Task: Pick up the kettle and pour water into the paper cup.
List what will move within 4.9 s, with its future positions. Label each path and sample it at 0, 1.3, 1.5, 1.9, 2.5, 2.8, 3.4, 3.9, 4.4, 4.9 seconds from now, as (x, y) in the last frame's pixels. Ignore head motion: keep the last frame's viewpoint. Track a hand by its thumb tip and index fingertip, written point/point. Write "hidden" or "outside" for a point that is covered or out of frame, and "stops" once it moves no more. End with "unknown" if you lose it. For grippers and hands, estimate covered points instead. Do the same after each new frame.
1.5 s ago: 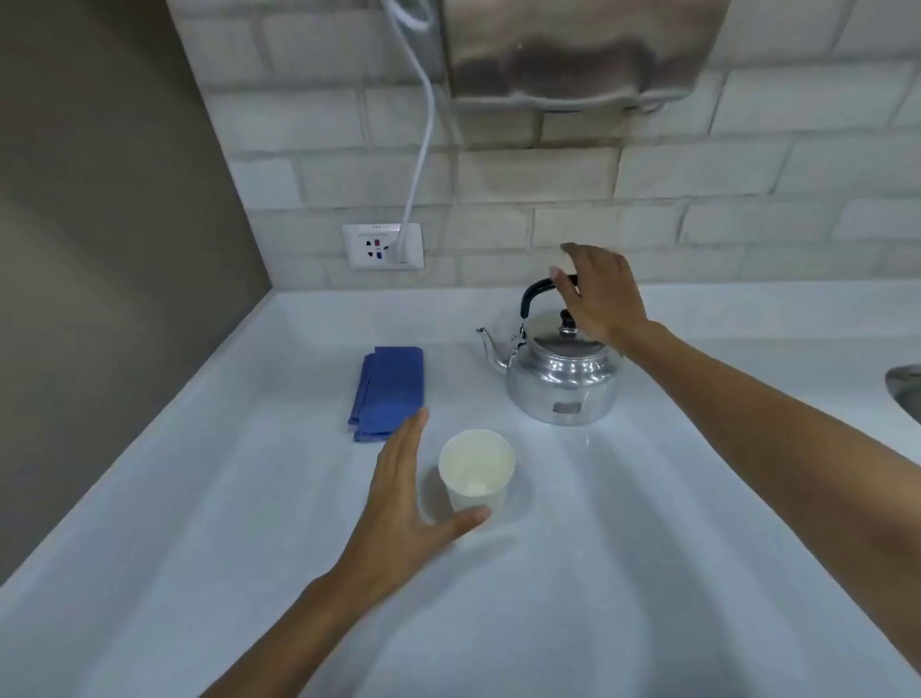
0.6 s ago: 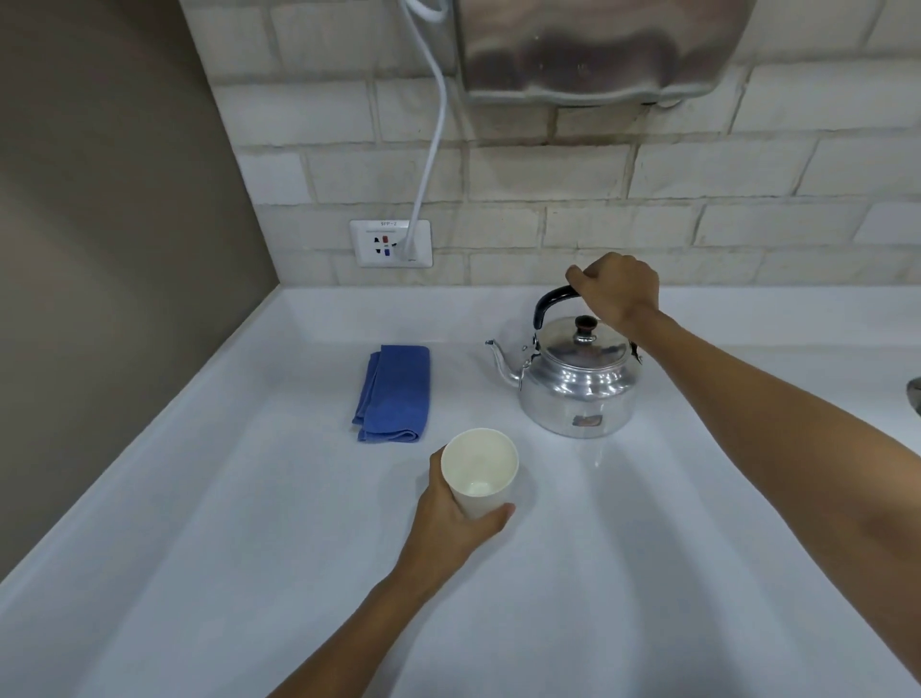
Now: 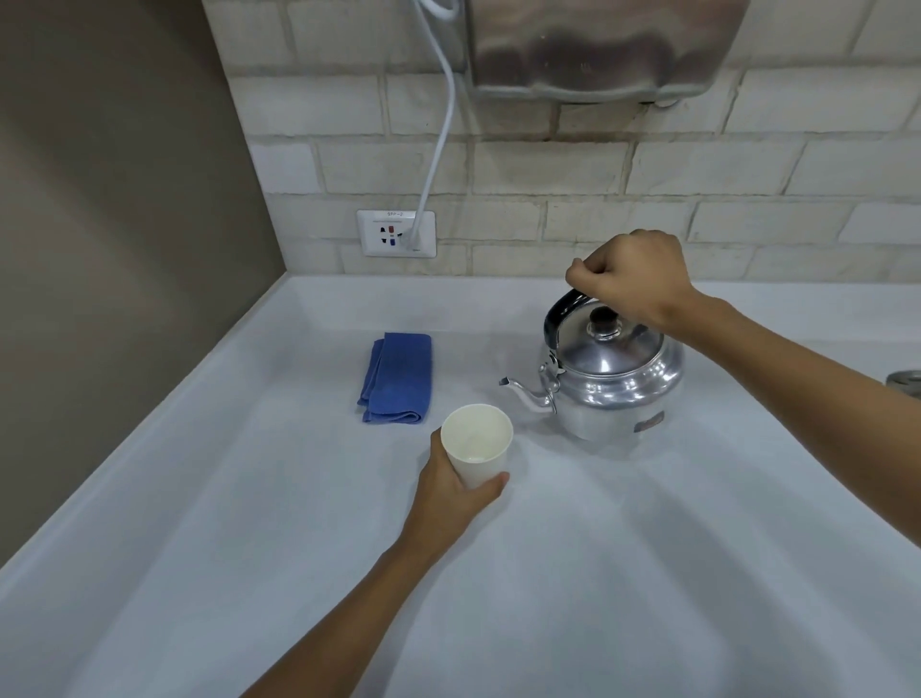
silver kettle with black handle: (612, 377) (596, 361) (597, 359) (605, 350) (615, 343) (618, 343) (625, 336) (627, 335) (621, 340) (605, 376)
right hand: (582, 263)/(624, 283) (538, 272)/(583, 283) (536, 268)/(584, 281) (540, 259)/(590, 271) (548, 249)/(599, 263) (550, 249)/(601, 263) (556, 245)/(607, 257) (557, 242)/(606, 256) (553, 245)/(604, 262) (574, 254)/(613, 283)

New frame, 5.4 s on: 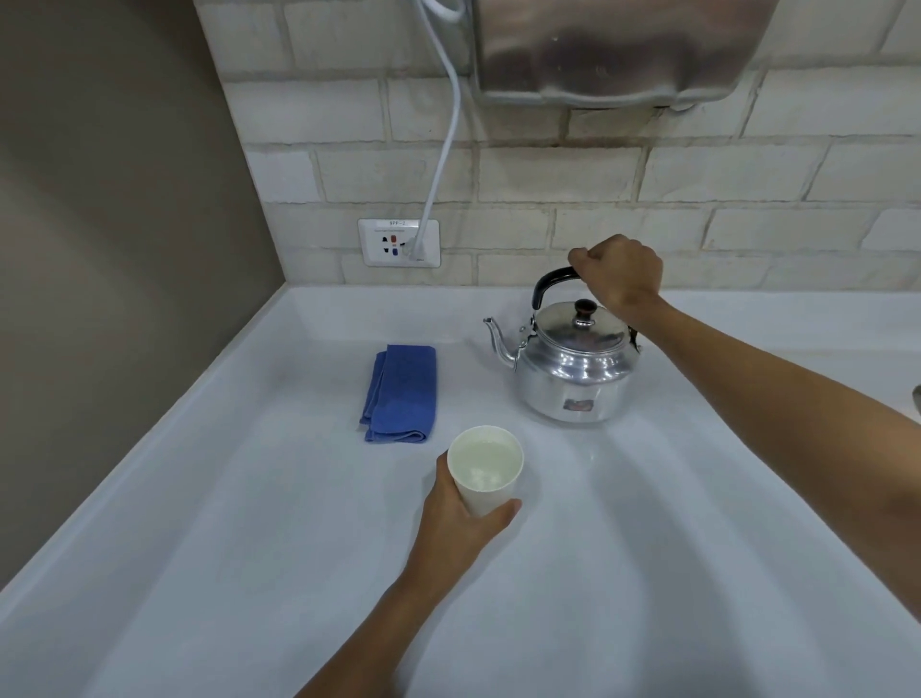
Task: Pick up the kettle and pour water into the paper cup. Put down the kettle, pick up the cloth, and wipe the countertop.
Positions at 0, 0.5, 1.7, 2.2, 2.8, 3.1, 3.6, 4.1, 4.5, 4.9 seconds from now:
folded blue cloth: (400, 393) (400, 393) (405, 393) (463, 433) (407, 525) (361, 534) (361, 653) (468, 697) outside (720, 593)
left hand: (522, 503)/(472, 445) (522, 503)/(472, 445) (417, 378)/(405, 350) (475, 441)/(490, 401) (426, 509)/(427, 461) (376, 509)/(358, 463) (385, 621)/(359, 553) (398, 596)/(375, 525) (368, 563)/(344, 513) (369, 563)/(346, 513)
right hand: (582, 253)/(604, 281) (578, 262)/(594, 287) (560, 494)/(565, 446) (559, 488)/(563, 457) (554, 496)/(563, 455) (553, 496)/(564, 455) (554, 495)/(565, 455) (541, 534)/(543, 485) (424, 656)/(436, 579) (672, 543)/(686, 498)

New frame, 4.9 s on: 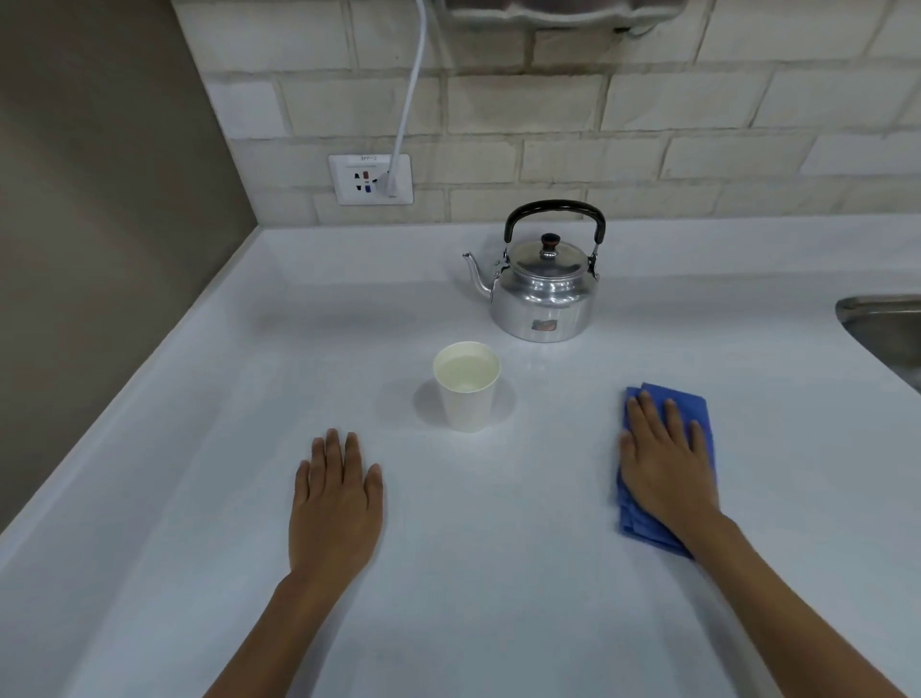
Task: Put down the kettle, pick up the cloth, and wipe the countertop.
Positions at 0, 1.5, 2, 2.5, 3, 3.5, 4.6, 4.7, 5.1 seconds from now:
folded blue cloth: (666, 466) (607, 417) (564, 509) (516, 530) (515, 533) (503, 543) (388, 431) (389, 440) (383, 355)
left hand: (367, 465)/(342, 427) (380, 459)/(347, 436) (375, 472)/(345, 432) (369, 464)/(341, 428) (501, 492)/(488, 438) (539, 523)/(510, 470) (402, 407)/(384, 373) (408, 422)/(398, 382) (395, 338)/(379, 316)
right hand: (628, 431)/(641, 394) (586, 402)/(578, 364) (546, 481)/(545, 431) (481, 502)/(499, 448) (563, 415)/(573, 383) (557, 422)/(570, 388) (555, 421)/(568, 386) (556, 421)/(568, 386) (558, 416)/(564, 379)

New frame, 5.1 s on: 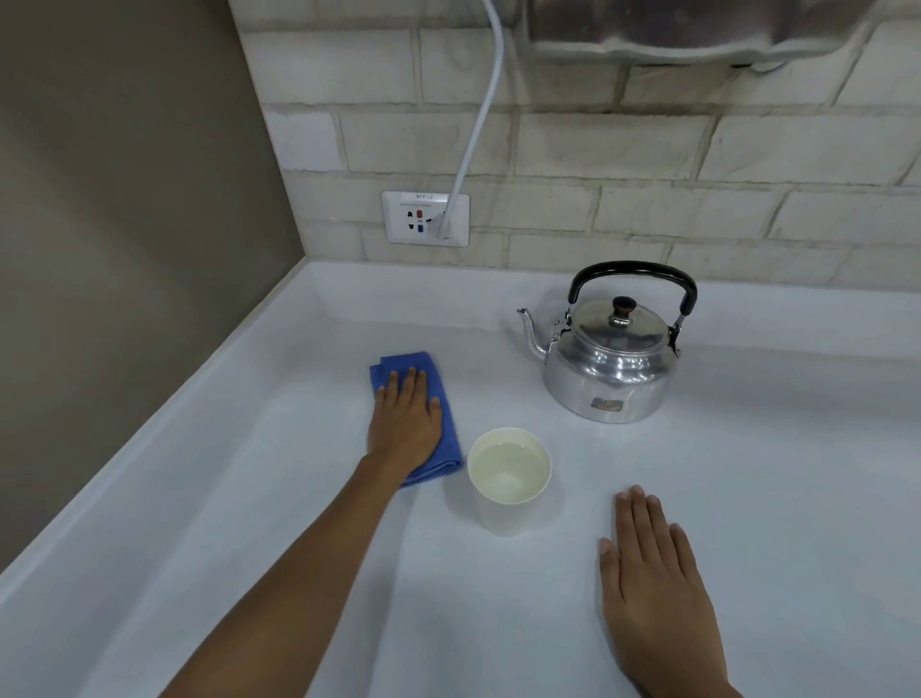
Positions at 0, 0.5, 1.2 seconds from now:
folded blue cloth: (416, 416) (443, 395) (441, 372)
left hand: (431, 396)/(417, 367) (463, 384)/(459, 353) (464, 362)/(459, 335)
right hand: (621, 549)/(629, 485) (609, 533)/(621, 493) (613, 543)/(628, 492)

